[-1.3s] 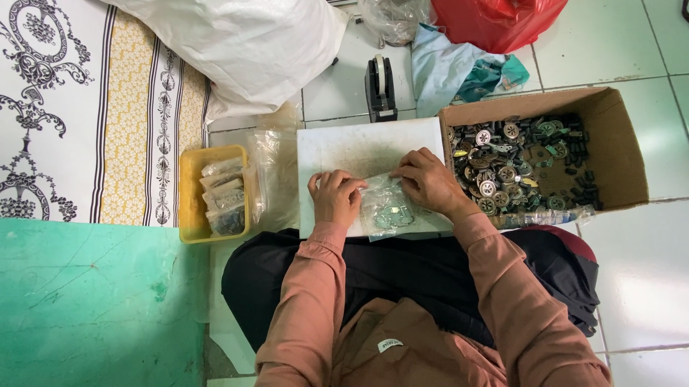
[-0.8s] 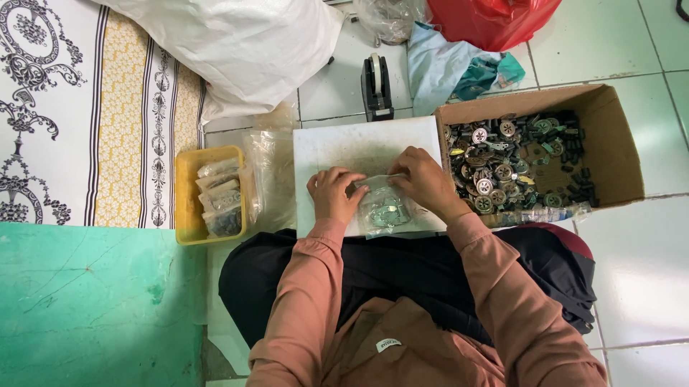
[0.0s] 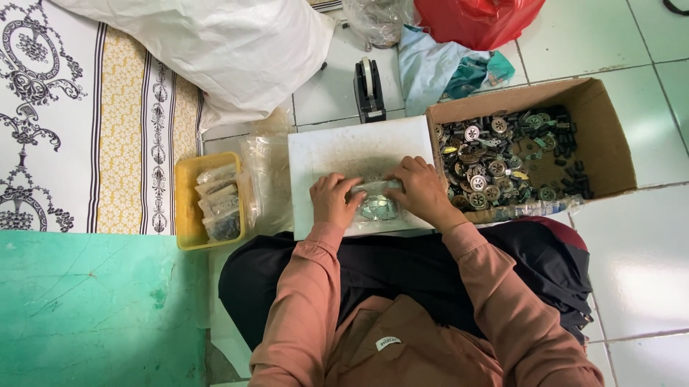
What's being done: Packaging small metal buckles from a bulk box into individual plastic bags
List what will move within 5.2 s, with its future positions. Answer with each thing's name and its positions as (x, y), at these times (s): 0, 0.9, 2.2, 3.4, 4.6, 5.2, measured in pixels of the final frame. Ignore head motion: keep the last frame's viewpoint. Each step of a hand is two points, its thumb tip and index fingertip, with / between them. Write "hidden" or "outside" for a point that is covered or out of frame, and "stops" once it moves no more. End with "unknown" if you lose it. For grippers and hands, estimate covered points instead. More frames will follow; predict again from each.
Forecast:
left hand: (363, 192)/(357, 182) (365, 209)/(367, 192) (377, 213)/(364, 187) (374, 213)/(366, 188) stops
right hand: (384, 193)/(390, 181) (388, 185)/(384, 188) (373, 106)/(374, 112) (373, 112)/(374, 105) (379, 188)/(381, 184) (379, 181)/(382, 172)

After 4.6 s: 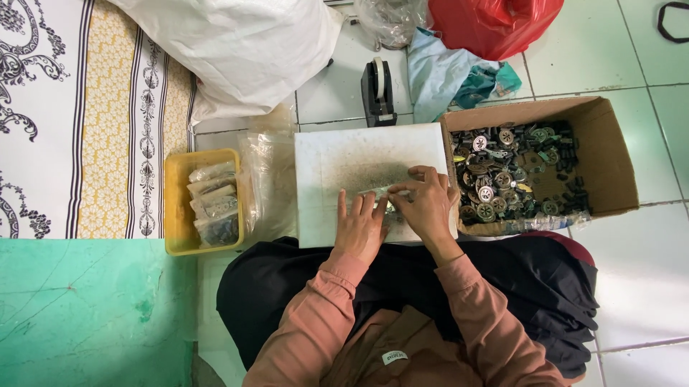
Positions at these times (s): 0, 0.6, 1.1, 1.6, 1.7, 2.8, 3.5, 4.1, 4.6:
small clear plastic bag of metal buckles: (388, 204) (386, 202) (385, 202) (389, 208) (392, 209) (377, 216) (218, 227) (214, 229) (205, 247)
left hand: (387, 224)/(383, 198) (387, 225)/(382, 200) (392, 229)/(390, 201) (389, 230)/(386, 203) (394, 234)/(384, 198) (369, 204)/(365, 207) (204, 214)/(188, 198) (210, 231)/(189, 214) (281, 214)/(279, 201)
right hand: (393, 198)/(395, 194) (393, 191)/(397, 182) (397, 177)/(400, 176) (402, 193)/(407, 189) (403, 196)/(406, 191) (388, 211)/(391, 212) (253, 225)/(255, 189) (244, 247)/(237, 224) (361, 251)/(352, 243)

